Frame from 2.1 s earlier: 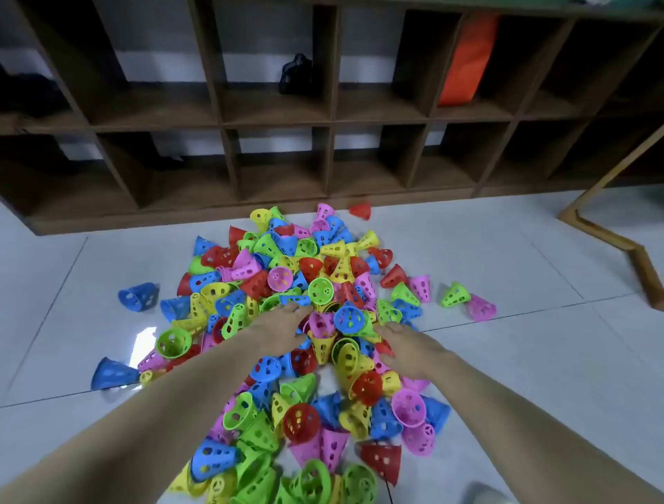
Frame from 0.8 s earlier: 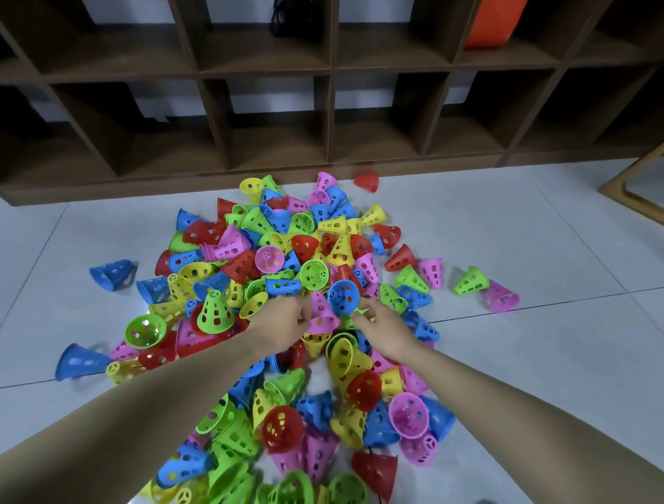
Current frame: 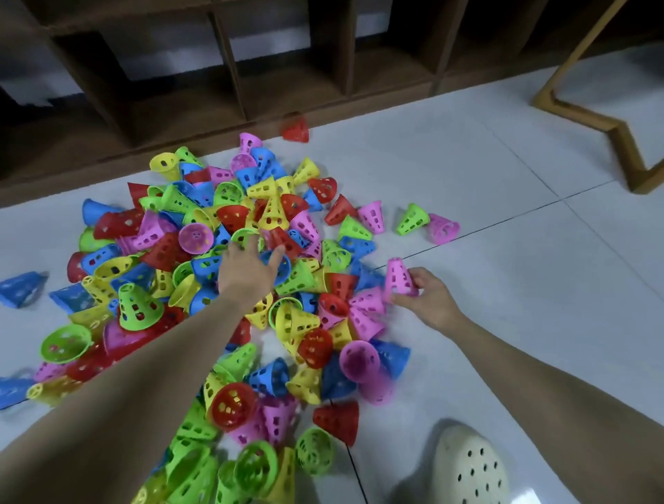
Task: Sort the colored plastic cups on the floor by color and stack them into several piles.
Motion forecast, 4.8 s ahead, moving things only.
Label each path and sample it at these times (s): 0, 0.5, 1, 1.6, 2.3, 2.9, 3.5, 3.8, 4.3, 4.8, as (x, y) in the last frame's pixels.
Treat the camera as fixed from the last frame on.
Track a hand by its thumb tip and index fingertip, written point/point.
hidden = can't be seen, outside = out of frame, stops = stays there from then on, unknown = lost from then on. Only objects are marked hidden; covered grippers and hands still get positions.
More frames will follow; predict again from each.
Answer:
pink perforated plastic cup: (399, 281) (419, 307) (429, 310) (429, 310) (429, 310) (429, 310) (429, 310) (429, 310) hidden hidden
blue perforated plastic cup: (275, 267) (288, 257) (407, 323) (424, 329) (408, 338) (408, 338) (408, 338) (408, 338) hidden hidden
blue perforated plastic cup: (392, 356) (392, 356) (392, 356) (392, 356) (392, 356) (377, 362) (417, 341) (466, 300) (438, 308) (433, 323)
pink perforated plastic cup: (359, 361) (359, 361) (359, 361) (359, 361) (359, 361) (355, 379) (357, 345) (393, 338) (407, 343) (405, 351)
left hand: (281, 246)/(253, 239) (300, 260)/(285, 261) (421, 342)/(405, 319) (429, 343)/(421, 317) (358, 355)/(353, 340) (355, 401)/(348, 358) (377, 366)/(350, 345) (411, 355)/(402, 334) (416, 355)/(403, 333) (390, 317)/(371, 302)
right hand: (390, 301)/(402, 285) (413, 325)/(423, 307) (436, 335)/(444, 311) (439, 346)/(436, 336) (404, 362)/(410, 356) (380, 378)/(384, 345) (408, 350)/(415, 349) (461, 306)/(456, 302) (430, 323)/(436, 302) (404, 298)/(409, 275)

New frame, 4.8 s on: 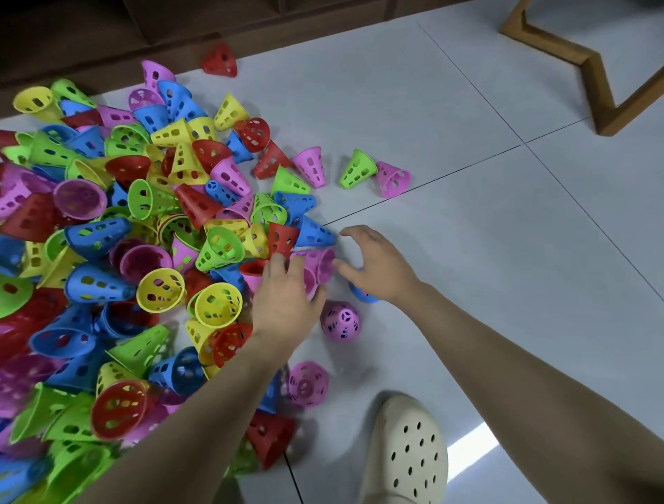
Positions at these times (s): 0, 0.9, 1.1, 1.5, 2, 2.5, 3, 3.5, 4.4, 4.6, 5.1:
pink perforated plastic cup: (317, 262) (324, 264) (349, 235) (383, 263) (372, 282) (364, 293) (364, 293) (364, 293) hidden hidden hidden
pink perforated plastic cup: (309, 283) (303, 288) (307, 293) (336, 317) (346, 328) (340, 331) (340, 331) (340, 331) hidden hidden hidden
pink perforated plastic cup: (307, 383) (307, 383) (307, 383) (307, 383) (307, 383) (307, 383) (315, 395) (320, 394) (375, 308) stops
yellow perforated plastic cup: (248, 322) (248, 322) (248, 322) (248, 322) (248, 322) (248, 322) (249, 366) (268, 367) (337, 351) (349, 344) (339, 347)
left hand: (320, 285)/(299, 268) (314, 297)/(293, 308) (318, 311)/(303, 308) (346, 331)/(333, 308) (350, 339)/(343, 314) (280, 346)/(276, 319) (274, 359)/(241, 343) (278, 360)/(258, 344) (340, 350)/(332, 325) (349, 344)/(341, 321) (323, 354)/(318, 324)
right hand: (337, 261)/(344, 234) (325, 285)/(336, 265) (340, 257)/(354, 234) (369, 281)/(388, 253) (366, 295)/(378, 269) (369, 304)/(376, 278) (309, 411)/(314, 370) (314, 402)/(321, 368) (367, 318)/(371, 299) (367, 321)/(372, 301) (372, 321)/(381, 286)

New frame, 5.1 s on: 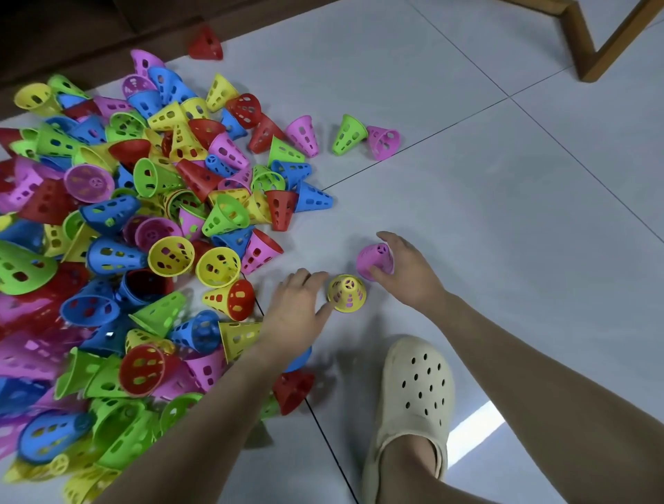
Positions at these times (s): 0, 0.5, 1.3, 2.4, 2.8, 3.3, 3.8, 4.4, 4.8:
blue perforated plastic cup: (298, 360) (298, 360) (289, 315) (377, 261) stops
yellow perforated plastic cup: (219, 299) (225, 303) (243, 300) (355, 290) (350, 308) (339, 313) stops
red perforated plastic cup: (241, 299) (241, 296) (280, 279) (280, 279) (280, 279) (280, 279) (286, 297) (290, 281) (359, 241)
yellow perforated plastic cup: (218, 267) (218, 267) (218, 267) (218, 267) (218, 267) (218, 267) (239, 278) (255, 300) (258, 301)
left hand: (330, 301)/(324, 275) (229, 318)/(229, 276) (258, 306)/(234, 265) (353, 306)/(345, 280) (346, 326)/(338, 288) (237, 280)/(201, 254) (253, 292)/(231, 264) (257, 283)/(239, 314) (269, 301)/(243, 316)
right hand: (374, 268)/(379, 237) (283, 330)/(286, 301) (293, 314)/(291, 284) (377, 267)/(380, 245) (385, 261)/(390, 235) (306, 273)/(304, 250) (291, 304)/(283, 284) (296, 289)/(307, 271) (376, 255)/(392, 235)

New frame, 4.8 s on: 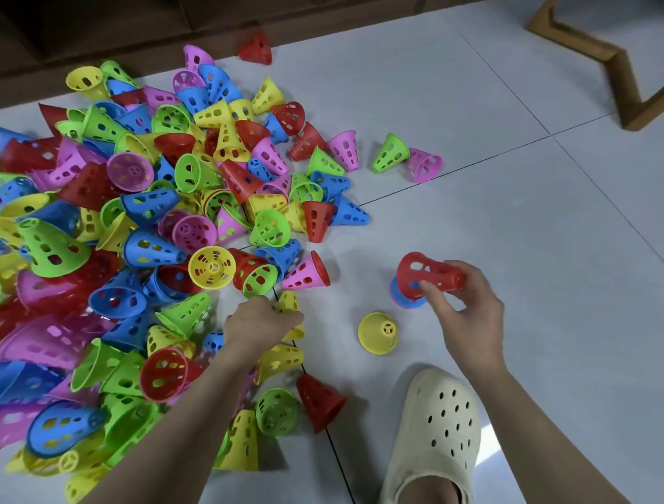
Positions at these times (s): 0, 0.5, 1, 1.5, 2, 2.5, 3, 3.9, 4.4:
red perforated plastic cup: (427, 275) (412, 299) (418, 301) (409, 297) (409, 297) (409, 297) (409, 297) hidden hidden
yellow perforated plastic cup: (288, 314) (351, 314) (383, 333) (363, 336) (363, 336) (363, 336) (363, 336) hidden hidden
pink perforated plastic cup: (304, 272) (304, 272) (304, 272) (304, 272) (304, 279) (328, 278) (393, 221) (413, 299) (410, 300)
red perforated plastic cup: (320, 268) (320, 268) (320, 268) (320, 268) (323, 279) (340, 287) (354, 293) stops
blue perforated plastic cup: (214, 342) (214, 342) (214, 342) (214, 342) (257, 335) (277, 326) (331, 312) (372, 335) (364, 336)
yellow perforated plastic cup: (279, 362) (279, 362) (279, 362) (279, 362) (279, 362) (279, 362) (279, 362) (304, 367) (313, 369)
left hand: (300, 315)/(272, 327) (363, 327)/(347, 313) (388, 350)/(381, 319) (294, 331)/(300, 307) (265, 350)/(256, 312) (286, 332)/(270, 315) (326, 312)/(314, 312) (368, 351)/(363, 324) (313, 370)/(294, 346)
right hand: (423, 285)/(442, 266) (408, 305)/(412, 283) (406, 308)/(409, 285) (374, 263)/(382, 254) (315, 295)/(311, 255) (331, 296)/(340, 269) (366, 236)/(387, 223) (398, 308)/(415, 278) (358, 291)/(362, 262)

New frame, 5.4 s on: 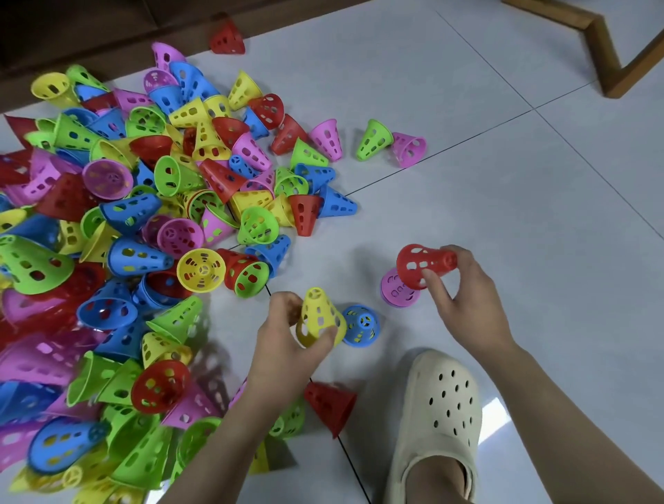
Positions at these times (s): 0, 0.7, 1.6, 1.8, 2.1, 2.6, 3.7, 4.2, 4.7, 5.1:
red perforated plastic cup: (424, 264) (394, 291) (376, 280) (376, 280) (376, 280) (376, 280) hidden hidden hidden hidden
yellow perforated plastic cup: (321, 317) (346, 318) (319, 297) (319, 297) (319, 297) (319, 297) hidden hidden hidden hidden
red perforated plastic cup: (330, 405) (330, 405) (322, 409) (322, 400) (329, 364) (339, 346) (381, 282) (370, 290) stops
yellow perforated plastic cup: (201, 270) (201, 270) (201, 270) (214, 269) (218, 286) (241, 333) (324, 298) stops
red perforated plastic cup: (231, 264) (231, 264) (231, 264) (231, 264) (231, 264) (231, 264) (231, 264) (231, 264) (242, 306) (244, 310)
red perforated plastic cup: hidden hidden hidden hidden hidden (251, 283) (251, 283) (250, 294) (249, 305) (257, 307)
green perforated plastic cup: (251, 279) (251, 279) (251, 279) (251, 279) (251, 279) (251, 279) (251, 279) (251, 279) (255, 303) (260, 307)
blue perforated plastic cup: (270, 253) (270, 253) (270, 253) (270, 253) (270, 253) (270, 253) (270, 253) (270, 253) (283, 269) (305, 267)
left hand: (334, 332)/(309, 316) (347, 334)/(340, 301) (233, 293)/(199, 246) (230, 293)/(210, 237) (225, 292)/(210, 281) (254, 335)/(235, 330) (330, 306)/(325, 286) (265, 299)/(274, 264) (260, 322)/(252, 279) (279, 322)/(240, 297)
right hand: (427, 271)/(441, 254) (396, 298)/(402, 273) (321, 439)/(328, 399) (324, 421)/(327, 391) (317, 385)/(328, 365) (331, 358)/(339, 352) (377, 297)/(387, 270) (367, 267)/(376, 251) (284, 263)/(282, 251) (304, 265)/(314, 246)

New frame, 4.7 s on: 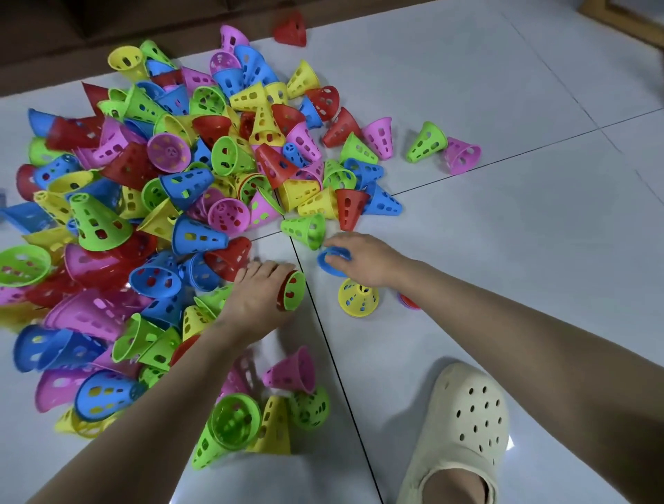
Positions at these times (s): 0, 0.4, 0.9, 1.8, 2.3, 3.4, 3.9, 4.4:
red perforated plastic cup: (283, 291) (285, 294) (316, 268) (366, 298) (362, 301) (362, 301) (362, 301) hidden
red perforated plastic cup: (287, 291) (297, 294) (333, 267) (329, 277) (329, 277) (315, 280) (355, 287) (366, 305)
green perforated plastic cup: (295, 290) (299, 293) hidden hidden hidden (315, 296) stops
blue perforated plastic cup: (333, 260) (349, 261) (377, 229) (435, 281) (425, 286) (414, 293) (414, 293) hidden
green perforated plastic cup: (309, 406) (309, 406) (309, 406) (309, 406) (309, 406) (310, 396) (434, 270) (423, 286)
left hand: (295, 309)/(292, 265) (316, 312)/(280, 282) (327, 280)/(310, 263) (369, 309)/(367, 283) (333, 296)/(338, 278) (319, 288)/(304, 264) (364, 291)/(348, 268) (366, 316)/(361, 290)
right hand: (328, 255)/(325, 242) (345, 259)/(356, 242) (368, 228)/(378, 224) (426, 284)/(440, 265) (419, 289)/(429, 267) (316, 405)/(314, 373) (440, 270)/(453, 254) (429, 294)/(435, 271)

